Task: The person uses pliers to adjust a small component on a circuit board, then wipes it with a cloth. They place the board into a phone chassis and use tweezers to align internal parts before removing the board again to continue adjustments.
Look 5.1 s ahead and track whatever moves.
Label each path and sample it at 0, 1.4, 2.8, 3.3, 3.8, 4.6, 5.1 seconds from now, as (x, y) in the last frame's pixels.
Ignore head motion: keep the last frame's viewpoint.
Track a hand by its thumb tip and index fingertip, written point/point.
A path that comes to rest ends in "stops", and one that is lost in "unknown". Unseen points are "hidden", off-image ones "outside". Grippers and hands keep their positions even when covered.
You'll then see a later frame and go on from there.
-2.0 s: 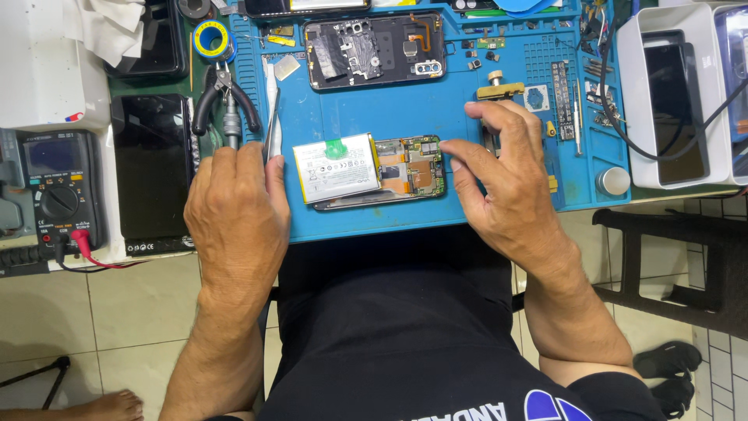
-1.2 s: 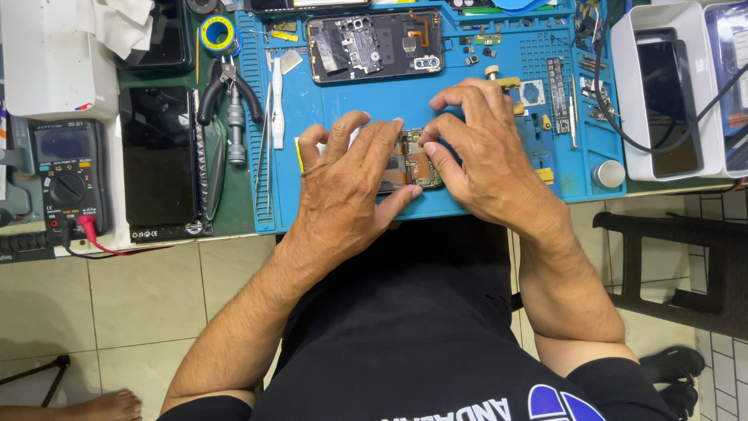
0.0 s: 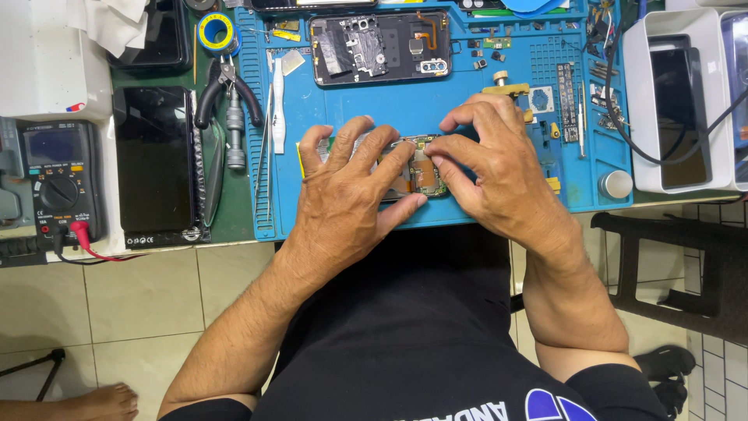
small green circuit board with copper shielding: (425, 167) (427, 169) (461, 143) (511, 124) (526, 116) (525, 120) (498, 148)
left hand: (424, 197)/(411, 147) (420, 198)/(408, 151) (418, 204)/(403, 143) (417, 205)/(399, 138) (415, 200)/(395, 139) (418, 203)/(397, 147) (430, 185)/(430, 156)
right hand: (433, 155)/(432, 149) (433, 170)/(430, 149) (457, 176)/(470, 141) (534, 152)/(516, 116) (570, 123)/(506, 112) (567, 125)/(508, 115) (533, 141)/(487, 138)

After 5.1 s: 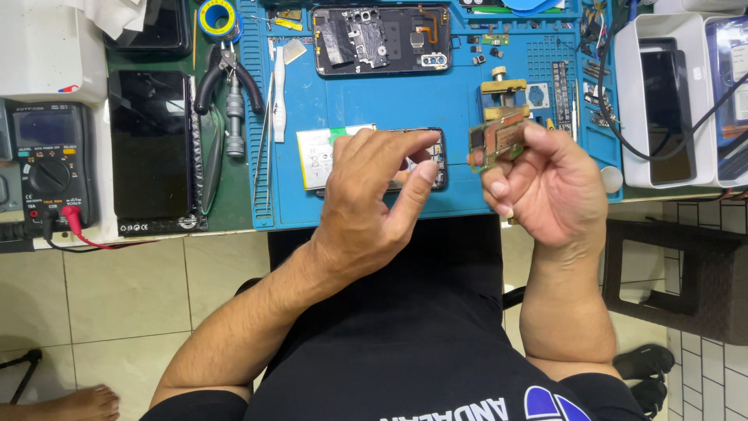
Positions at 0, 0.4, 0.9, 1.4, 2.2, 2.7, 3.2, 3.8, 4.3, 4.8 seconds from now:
small green circuit board with copper shielding: (499, 138) (472, 158) (465, 160) (464, 158) (426, 149) (421, 144) (414, 146) (417, 142) (424, 147) (411, 164)
black-handled cutting pliers: (229, 71) (229, 71) (229, 71) (229, 71) (229, 71) (233, 57) (204, 43) (287, 137) (293, 137) (377, 168)
left hand: (437, 169)/(437, 140) (451, 160)/(453, 166) (446, 155)/(444, 162) (437, 157)/(435, 166) (269, 83)/(202, 87) (270, 67)/(207, 57) (195, 29)/(211, 39) (281, 104)/(335, 109) (325, 175)/(349, 126) (403, 160)/(351, 166)
right hand: (533, 131)/(488, 128) (484, 153)/(451, 127) (472, 160)/(445, 111) (457, 162)/(455, 118) (429, 153)/(438, 123) (424, 145)/(425, 121) (417, 145)/(407, 125) (420, 140)/(411, 124) (428, 141)/(416, 124) (415, 162)/(402, 142)

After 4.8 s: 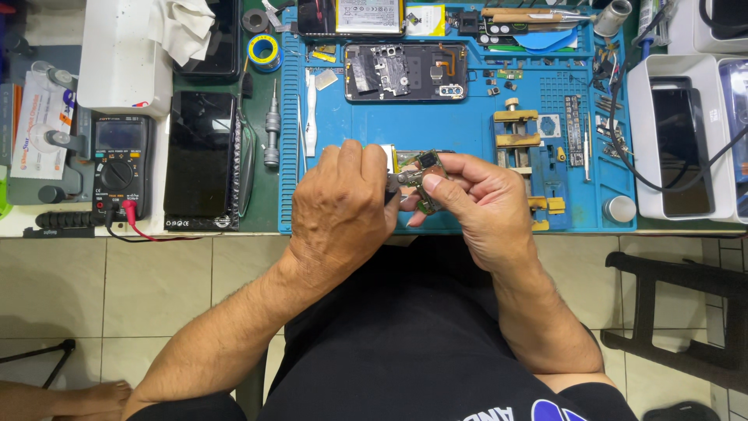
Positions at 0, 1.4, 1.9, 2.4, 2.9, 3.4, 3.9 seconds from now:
left hand: (416, 178)/(368, 180) (381, 172)/(369, 189) (364, 173)/(367, 193) (372, 176)/(368, 189) (370, 163)/(364, 184) (383, 163)/(366, 175) (392, 152)/(370, 176)
right hand: (425, 179)/(415, 162) (417, 185)/(412, 170) (416, 186)/(408, 175) (413, 184)/(408, 170) (408, 182)/(403, 170) (411, 176)/(407, 164) (416, 177)/(413, 164)

